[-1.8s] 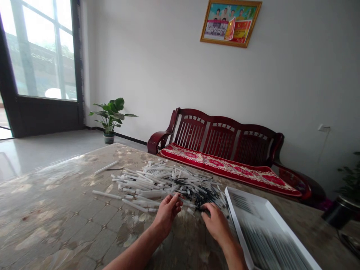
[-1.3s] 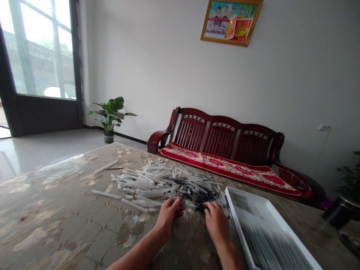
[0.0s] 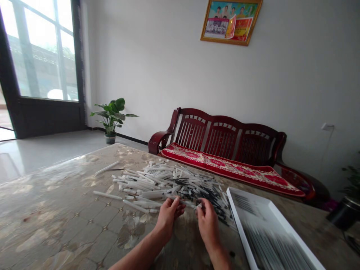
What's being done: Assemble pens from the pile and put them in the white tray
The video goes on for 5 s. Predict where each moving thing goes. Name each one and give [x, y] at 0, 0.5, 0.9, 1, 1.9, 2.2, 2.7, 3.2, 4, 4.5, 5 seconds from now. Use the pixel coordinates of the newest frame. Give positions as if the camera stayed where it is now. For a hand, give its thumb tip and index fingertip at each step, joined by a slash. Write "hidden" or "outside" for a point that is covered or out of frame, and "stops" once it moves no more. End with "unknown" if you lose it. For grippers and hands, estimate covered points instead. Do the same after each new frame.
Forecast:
translucent white pen barrel: [177, 200] [180, 200] [182, 201] [183, 201] [185, 202] [192, 204] [260, 212] [254, 212] hidden hidden hidden
left hand: [182, 196]/[179, 201] [184, 197]/[181, 201] [185, 201]/[182, 201] [185, 202]/[183, 202] [186, 203]/[184, 200] [191, 208]/[188, 201] [189, 205]/[185, 201] [187, 203]/[184, 201] [178, 198]/[181, 205] [151, 205]/[155, 201] [158, 209]/[162, 202]
right hand: [198, 206]/[197, 203] [197, 203]/[198, 204] [195, 204]/[197, 207] [195, 205]/[197, 208] [196, 207]/[192, 206] [201, 209]/[196, 206] [266, 217]/[261, 215] [261, 217]/[258, 215] [190, 208]/[186, 204] [174, 208]/[172, 203] [181, 205]/[178, 205]

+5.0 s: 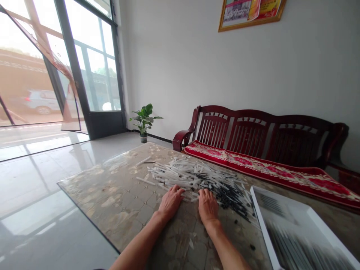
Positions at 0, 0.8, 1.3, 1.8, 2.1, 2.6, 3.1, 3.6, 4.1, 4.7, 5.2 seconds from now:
translucent white pen barrel: hidden hidden [209, 189] [218, 187] [221, 183] [222, 200] [222, 204] [222, 204] [220, 203] [225, 202] [211, 195]
thin black ink refill: hidden hidden hidden hidden [206, 178] [203, 187] [207, 190] [210, 195] [214, 199] hidden hidden
left hand: [182, 197]/[185, 191] [184, 198]/[189, 193] [203, 179]/[204, 179] [203, 181]/[205, 183] [205, 180]/[206, 182] [201, 183]/[200, 184] [205, 188]/[203, 191] [206, 188]/[204, 191] [212, 193]/[211, 195] [217, 215]/[221, 213] [211, 193]/[209, 194]
right hand: [202, 196]/[199, 196] [202, 196]/[198, 196] [210, 191]/[209, 187] [218, 190]/[218, 188] [221, 184]/[219, 182] [226, 203]/[222, 198] [228, 206]/[222, 201] [227, 205]/[222, 201] [223, 204]/[219, 201] [228, 200]/[230, 196] [224, 199]/[223, 199]

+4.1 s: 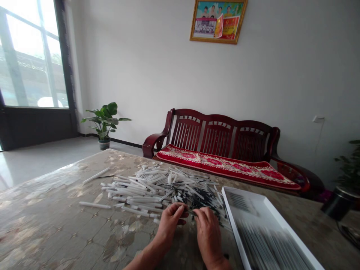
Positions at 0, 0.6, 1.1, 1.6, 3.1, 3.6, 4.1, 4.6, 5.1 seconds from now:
translucent white pen barrel: [194, 214] [199, 211] [185, 206] [175, 204] [179, 207] [180, 208] [182, 209] stops
left hand: [185, 205]/[185, 206] [191, 229]/[196, 225] [184, 204]/[182, 205] [180, 200]/[178, 205] [186, 205]/[183, 208] [187, 207]/[184, 209] [189, 209]/[186, 212] stops
right hand: [197, 214]/[193, 211] [202, 209]/[204, 203] [198, 208]/[197, 208] [208, 215]/[202, 211] [197, 211]/[196, 210] [196, 211]/[195, 212] [199, 210]/[196, 222] [199, 211]/[196, 220] [198, 213]/[196, 223]

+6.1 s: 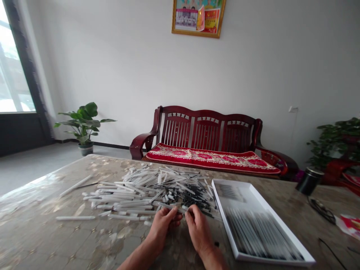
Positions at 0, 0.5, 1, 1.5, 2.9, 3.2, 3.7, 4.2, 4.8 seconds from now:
translucent white pen barrel: [172, 208] [173, 212] [172, 208] [174, 199] [184, 210] [185, 210] [183, 210] [187, 210] [212, 201]
left hand: [179, 207]/[178, 211] [179, 208]/[178, 212] [174, 202]/[174, 207] [174, 208]/[176, 207] [177, 215]/[182, 213] [178, 215]/[182, 214] [177, 213]/[179, 215] [177, 213]/[180, 212] [173, 215]/[179, 201]
right hand: [187, 210]/[186, 217] [187, 211]/[187, 223] [194, 209]/[190, 207] [191, 211]/[182, 210] [195, 204]/[195, 200] [194, 204]/[194, 201] [191, 207]/[192, 208] [192, 207]/[187, 207] [215, 203]/[210, 203]

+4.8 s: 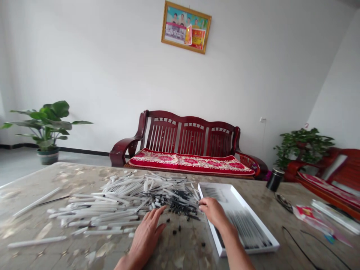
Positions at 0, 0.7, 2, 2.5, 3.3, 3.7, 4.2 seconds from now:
translucent white pen barrel: [198, 205] [220, 201] hidden hidden hidden hidden hidden
translucent white pen barrel: hidden hidden [144, 204] [174, 193] [152, 205] [151, 209] [153, 212]
left hand: [160, 223]/[166, 208] [162, 224]/[169, 221] [170, 233]/[174, 236] [160, 217]/[160, 207] [151, 205]/[153, 207] [158, 206]/[158, 209] [163, 211]/[161, 212]
right hand: [201, 207]/[197, 207] [225, 202]/[222, 203] [147, 209]/[143, 208] [178, 192]/[176, 189] [183, 212]/[180, 201] [183, 213]/[178, 210] [180, 215]/[174, 216]

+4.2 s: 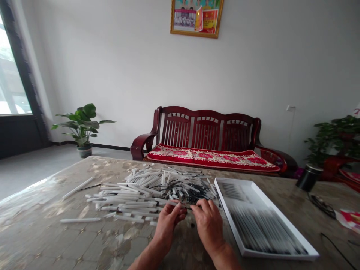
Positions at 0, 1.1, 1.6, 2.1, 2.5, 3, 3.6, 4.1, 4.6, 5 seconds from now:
translucent white pen barrel: [171, 203] [176, 208] [173, 206] [175, 208] stops
thin black ink refill: [190, 208] [200, 208] hidden hidden hidden hidden hidden hidden hidden hidden
small black pen tip: hidden hidden [196, 218] [194, 209] [193, 209] [193, 210] hidden hidden hidden hidden
left hand: [181, 203]/[178, 203] [185, 207]/[182, 207] [182, 206]/[178, 204] [184, 208]/[181, 206] [187, 208]/[182, 207] [188, 209]/[184, 208] stops
right hand: [197, 208]/[191, 209] [193, 207]/[191, 203] [200, 219]/[194, 220] [195, 210]/[195, 208] [195, 210]/[195, 209] [196, 212]/[193, 209] [194, 211]/[191, 213] [193, 211]/[193, 220] stops

